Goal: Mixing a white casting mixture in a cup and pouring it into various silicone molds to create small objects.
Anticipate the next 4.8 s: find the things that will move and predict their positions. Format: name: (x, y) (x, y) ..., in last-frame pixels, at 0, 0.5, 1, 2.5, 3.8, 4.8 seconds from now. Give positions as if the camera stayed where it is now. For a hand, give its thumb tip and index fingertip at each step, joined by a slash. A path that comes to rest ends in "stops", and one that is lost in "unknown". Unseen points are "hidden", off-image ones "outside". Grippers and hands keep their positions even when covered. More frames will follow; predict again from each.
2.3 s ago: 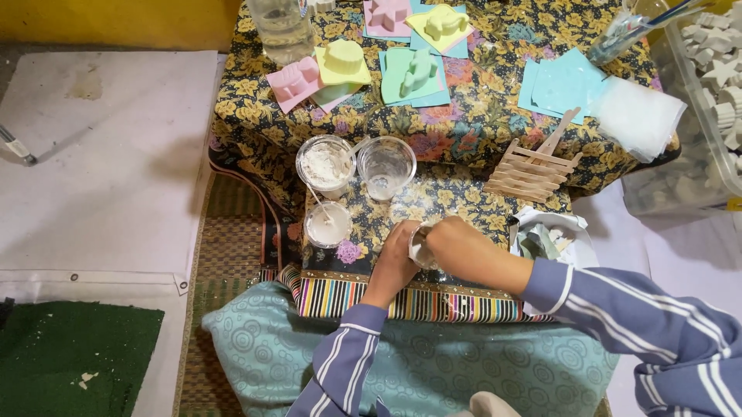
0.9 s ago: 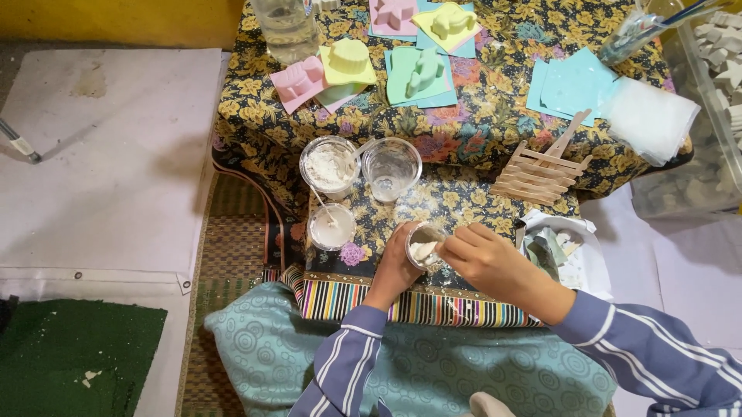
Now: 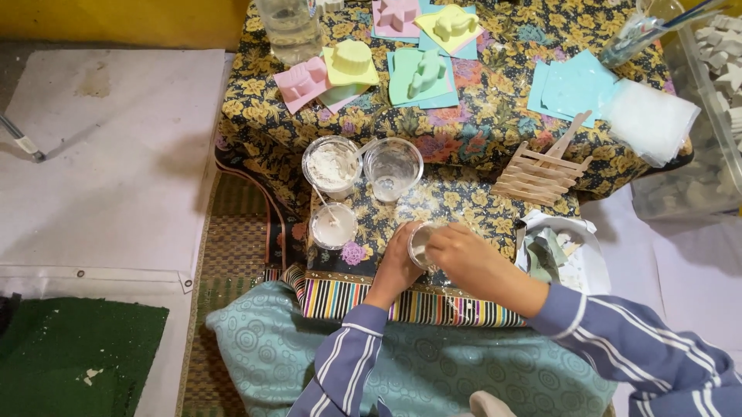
plaster-coated stirring spoon: (421, 249) (428, 250) (430, 246) (439, 242) (442, 242) (442, 255)
right hand: (441, 249)/(434, 250) (433, 240)/(436, 236) (434, 241)/(440, 240) (453, 240)/(451, 245) (461, 245)/(453, 244) (451, 258)/(452, 266)

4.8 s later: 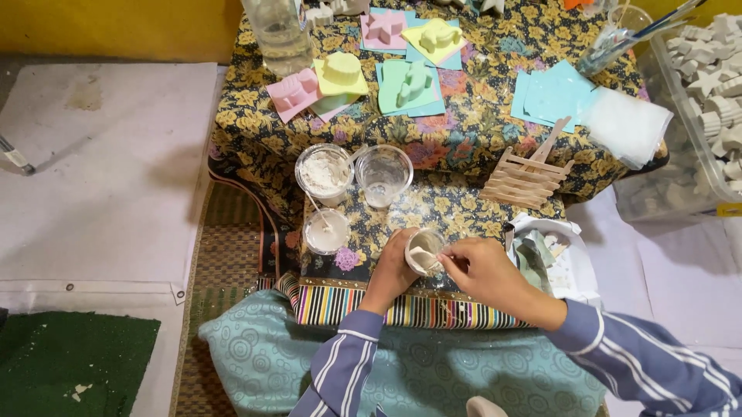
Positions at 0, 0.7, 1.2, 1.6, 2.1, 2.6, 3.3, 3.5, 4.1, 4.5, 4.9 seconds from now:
plaster-coated stirring spoon: (434, 257) (435, 248) (453, 255) (441, 247) (445, 244) (445, 246) (448, 246) (442, 246) (436, 252) (418, 247) (417, 253)
right hand: (442, 260)/(444, 268) (448, 256)/(453, 255) (466, 264)/(469, 261) (456, 259)/(461, 259) (454, 260)/(461, 261) (456, 260)/(460, 261) (457, 257)/(464, 258) (455, 249)/(457, 246) (454, 253)/(449, 255) (434, 250)/(432, 251) (436, 251)/(428, 254)

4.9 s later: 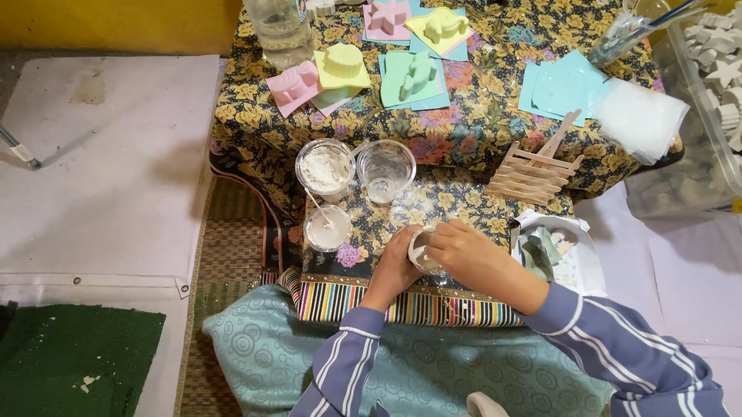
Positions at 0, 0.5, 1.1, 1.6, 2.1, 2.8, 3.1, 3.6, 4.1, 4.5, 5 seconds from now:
plaster-coated stirring spoon: (421, 250) (426, 246) (439, 247) (421, 248) (435, 244) (437, 242) (423, 236) (433, 243) (428, 249) (424, 254) (428, 246)
right hand: (440, 248)/(432, 251) (442, 248)/(445, 252) (454, 253)/(454, 249) (438, 249)/(431, 247) (454, 244)/(448, 243) (452, 241)/(452, 245) (438, 235)/(435, 236) (446, 251)/(453, 251) (419, 237)/(424, 240) (439, 263)/(430, 264) (437, 249)/(443, 252)

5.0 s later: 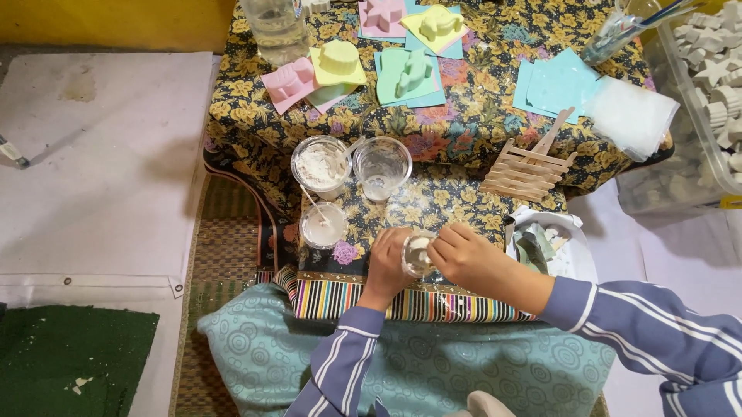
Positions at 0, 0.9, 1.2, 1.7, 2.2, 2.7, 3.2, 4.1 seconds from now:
small clear plastic mixing cup: (419, 255) (411, 243) (408, 242) (410, 242) (410, 241) (409, 241) (421, 246) (418, 247)
plaster-coated stirring spoon: (424, 243) (430, 245) (432, 237) (425, 243) (443, 251) (438, 240) (431, 248) (422, 240)
left hand: (435, 251)/(414, 232) (429, 245)/(405, 223) (434, 252)/(403, 219) (435, 257)/(405, 219) (437, 257)/(406, 219) (436, 255)/(406, 217) (435, 259)/(413, 227) (434, 259)/(420, 228)
right hand: (433, 246)/(439, 249) (446, 250)/(439, 256) (449, 247)/(451, 249) (441, 244)/(447, 248) (454, 259)/(456, 255) (455, 253)/(457, 251) (449, 251)/(453, 253) (429, 247)/(435, 243)

